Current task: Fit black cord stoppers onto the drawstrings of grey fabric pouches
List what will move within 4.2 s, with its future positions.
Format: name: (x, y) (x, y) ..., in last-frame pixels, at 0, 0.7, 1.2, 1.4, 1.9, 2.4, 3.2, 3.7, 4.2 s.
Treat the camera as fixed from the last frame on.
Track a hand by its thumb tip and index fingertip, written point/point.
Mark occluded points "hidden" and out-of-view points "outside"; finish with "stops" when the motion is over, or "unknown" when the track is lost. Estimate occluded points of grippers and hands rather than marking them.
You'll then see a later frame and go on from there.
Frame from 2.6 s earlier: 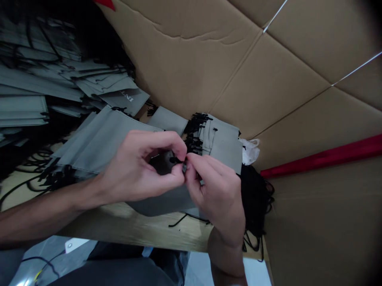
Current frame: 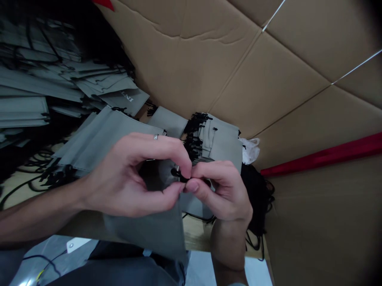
grey fabric pouch with black drawstring: (152, 216) (153, 221) (161, 199) (162, 198) (162, 194) (165, 193) (164, 200) (163, 201) (162, 198)
left hand: (186, 180)/(186, 182) (178, 177)/(178, 177) (179, 171)/(185, 172) (180, 169)/(187, 174) (181, 162)/(181, 161) (182, 163)/(180, 160) (177, 172)/(178, 174) (180, 171)/(181, 168) (187, 165)/(184, 177)
right hand: (181, 187)/(191, 201) (180, 183)/(185, 195) (194, 167)/(184, 168) (194, 164)/(186, 172) (182, 159)/(180, 168) (184, 163)/(184, 156) (183, 164)/(183, 172) (194, 158)/(189, 168) (190, 163)/(191, 157)

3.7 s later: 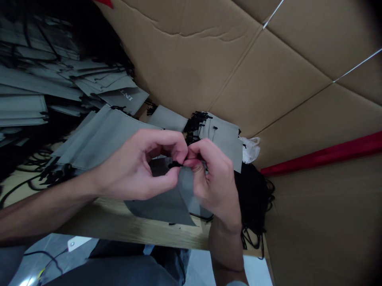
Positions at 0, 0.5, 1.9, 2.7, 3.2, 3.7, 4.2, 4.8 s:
grey fabric pouch with black drawstring: (162, 200) (162, 197) (146, 202) (136, 210) (142, 200) (141, 203) (130, 215) (133, 209)
left hand: (180, 170)/(181, 167) (186, 163)/(183, 175) (179, 159)/(174, 174) (179, 161)/(165, 177) (179, 160)/(162, 177) (177, 158)/(155, 174) (175, 166)/(154, 184) (177, 160)/(158, 175)
right hand: (194, 157)/(189, 166) (190, 162)/(191, 156) (199, 159)/(186, 156) (196, 164)/(180, 151) (194, 155)/(180, 157) (196, 158)/(188, 148) (183, 178)/(188, 171) (194, 171)/(193, 146)

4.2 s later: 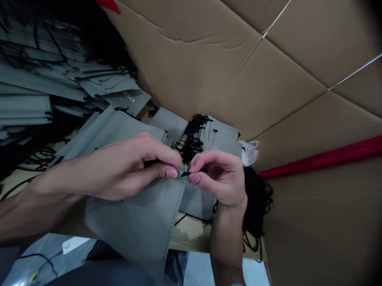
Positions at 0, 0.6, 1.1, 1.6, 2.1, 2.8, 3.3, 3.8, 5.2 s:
grey fabric pouch with black drawstring: (134, 214) (137, 208) (141, 205) (153, 196) (167, 194) (167, 175) (167, 172) (161, 173) (167, 173)
left hand: (178, 168)/(158, 184) (180, 161)/(161, 176) (182, 161)/(166, 176) (184, 161)/(171, 175) (193, 161)/(190, 164) (195, 158)/(192, 149) (193, 156)/(191, 150) (185, 156)/(188, 155) (187, 152)/(186, 148)
right hand: (185, 179)/(190, 172) (196, 172)/(196, 148) (191, 167)/(194, 164) (185, 173)/(191, 157) (203, 156)/(197, 157) (200, 149)/(190, 148) (190, 154)/(194, 155) (187, 157)/(185, 160) (189, 152)/(189, 165)

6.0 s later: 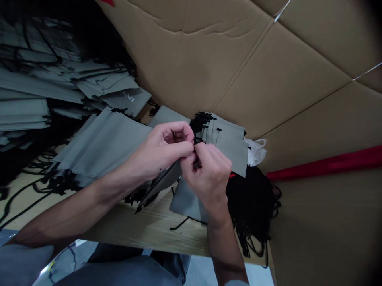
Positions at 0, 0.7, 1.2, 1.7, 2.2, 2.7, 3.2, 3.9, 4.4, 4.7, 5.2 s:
grey fabric pouch with black drawstring: (164, 179) (177, 180) (175, 176) (181, 169) (183, 186) (181, 168) (183, 172) (186, 222) (194, 218) (193, 219) (186, 229)
left hand: (192, 151)/(189, 148) (201, 168)/(193, 155) (195, 164)/(198, 162) (198, 166)/(203, 166) (201, 163)/(200, 158) (193, 163)/(196, 165) (203, 162)/(207, 162) (208, 168)/(198, 182) (213, 173)/(200, 181) (216, 177)/(198, 185) (215, 179)/(197, 187)
right hand: (193, 151)/(190, 166) (182, 163)/(199, 156) (187, 159)/(207, 165) (190, 163)/(213, 168) (197, 154)/(214, 155) (197, 157)/(217, 166) (209, 152)/(221, 157) (209, 160)/(214, 157) (215, 162)/(221, 155) (202, 180)/(206, 165) (199, 190)/(213, 176)

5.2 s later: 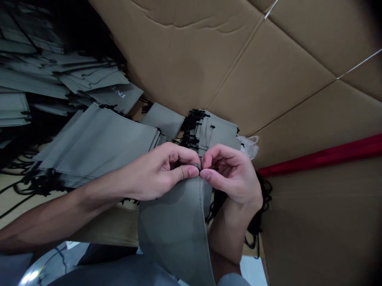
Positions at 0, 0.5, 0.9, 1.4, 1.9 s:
grey fabric pouch with black drawstring: (176, 224) (182, 210) (182, 213) (197, 193) (193, 163)
left hand: (206, 174)/(188, 183) (210, 170)/(191, 173) (209, 169)/(189, 173) (200, 174)/(187, 181) unknown
right hand: (190, 185)/(204, 172) (197, 183)/(207, 154) (200, 164)/(210, 155) (216, 151)/(217, 151) (220, 164)/(223, 147)

